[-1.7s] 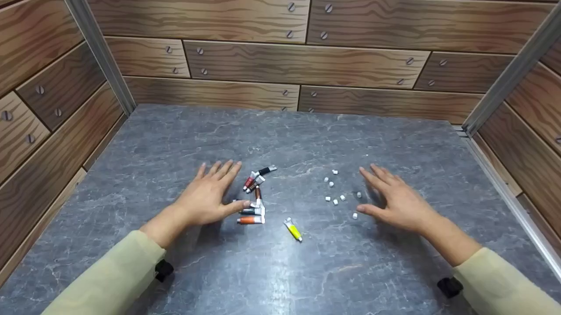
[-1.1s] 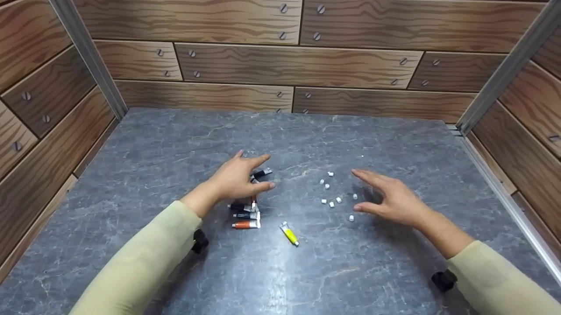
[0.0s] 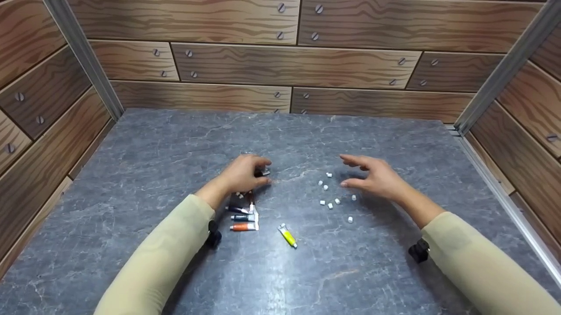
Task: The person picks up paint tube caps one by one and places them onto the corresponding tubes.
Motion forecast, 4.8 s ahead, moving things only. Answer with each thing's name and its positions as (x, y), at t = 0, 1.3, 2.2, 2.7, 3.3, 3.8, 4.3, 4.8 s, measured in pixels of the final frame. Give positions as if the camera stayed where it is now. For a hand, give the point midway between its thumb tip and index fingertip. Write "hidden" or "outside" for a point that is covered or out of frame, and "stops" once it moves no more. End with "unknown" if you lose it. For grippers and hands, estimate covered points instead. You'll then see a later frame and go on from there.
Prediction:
black paint tube: (260, 173) (265, 176) (270, 167) (274, 162) (275, 165) (275, 168) (276, 170) (285, 177)
small white cap: (329, 175) (329, 175) (329, 175) (329, 175) (329, 174) (334, 169) (336, 166) (328, 173)
left hand: (280, 176) (278, 181) (276, 168) (276, 164) (279, 167) (280, 172) (279, 175) (289, 181)
right hand: (347, 174) (335, 173) (334, 176) (333, 177) (334, 178) (341, 174) (344, 170) (336, 178)

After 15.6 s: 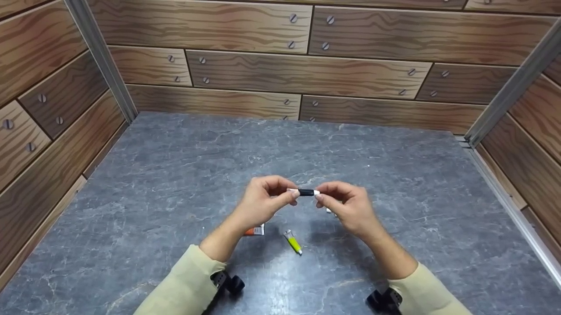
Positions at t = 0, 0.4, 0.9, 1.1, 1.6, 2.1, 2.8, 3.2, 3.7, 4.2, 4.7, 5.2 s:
black paint tube: (303, 192) (305, 188) (302, 176) (301, 172) (293, 174) (293, 177) (292, 181) stops
small white cap: (316, 192) (319, 189) (316, 177) (313, 173) (304, 175) (303, 178) stops
left hand: (307, 196) (303, 191) (301, 181) (298, 178) (293, 179) (293, 181) (292, 185) (292, 187) (293, 188) (290, 186) (290, 194) (303, 229)
right hand: (324, 197) (325, 194) (323, 182) (320, 177) (312, 179) (311, 181) (310, 185) (311, 186) (311, 186) (319, 177) (336, 174) (348, 183)

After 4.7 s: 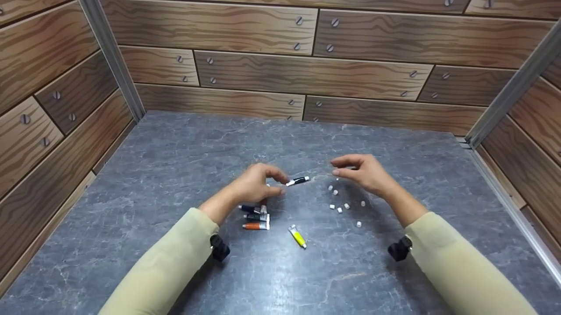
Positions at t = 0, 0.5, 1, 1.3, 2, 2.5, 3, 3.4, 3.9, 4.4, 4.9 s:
yellow paint tube: (297, 236) (297, 236) (300, 239) (298, 238) (301, 240) (306, 235) (307, 232) (308, 228) (303, 219) (293, 211) (288, 205)
left hand: (294, 191) (307, 224) (312, 239) (311, 241) (310, 244) (315, 242) (318, 239) (318, 235) (314, 226) (305, 218) (301, 212)
right hand: (339, 172) (352, 181) (359, 196) (362, 203) (366, 202) (362, 201) (355, 201) (352, 205) stops

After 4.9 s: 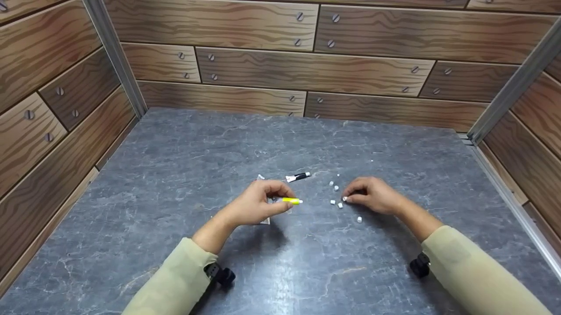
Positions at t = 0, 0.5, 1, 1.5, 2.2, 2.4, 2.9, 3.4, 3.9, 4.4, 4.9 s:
yellow paint tube: (289, 200) (288, 196) (292, 192) (293, 195) (297, 198) (298, 199) stops
small white cap: (345, 199) (348, 186) (336, 189) (325, 192) (320, 198) (316, 199) stops
left hand: (301, 207) (301, 203) (304, 199) (306, 200) (310, 203) stops
right hand: (350, 202) (353, 191) (342, 193) (332, 197) (327, 202) (324, 203) stops

